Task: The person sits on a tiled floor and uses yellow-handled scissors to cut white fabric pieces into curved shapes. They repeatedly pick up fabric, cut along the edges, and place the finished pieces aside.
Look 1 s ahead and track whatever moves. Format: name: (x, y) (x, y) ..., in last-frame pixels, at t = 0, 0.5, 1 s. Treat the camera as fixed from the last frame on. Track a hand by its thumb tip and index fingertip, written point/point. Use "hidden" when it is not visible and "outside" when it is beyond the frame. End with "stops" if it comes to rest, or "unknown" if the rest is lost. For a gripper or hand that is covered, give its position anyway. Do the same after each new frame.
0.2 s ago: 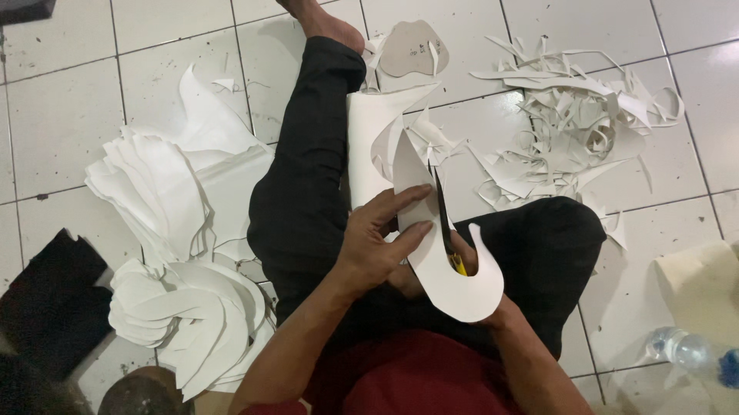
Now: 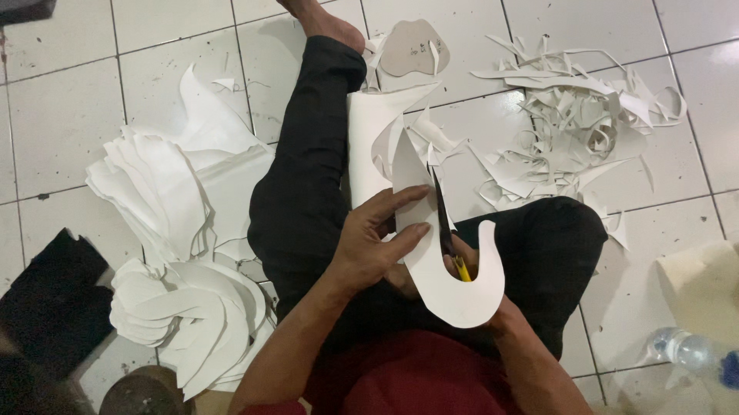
J-shaped white fabric piece: (425, 263) (415, 270) (398, 270)
left hand: (424, 228)/(423, 189) (420, 234)/(422, 193) (410, 236)/(419, 198)
right hand: (424, 259)/(420, 256) (418, 262)/(427, 276) (424, 266)/(431, 273)

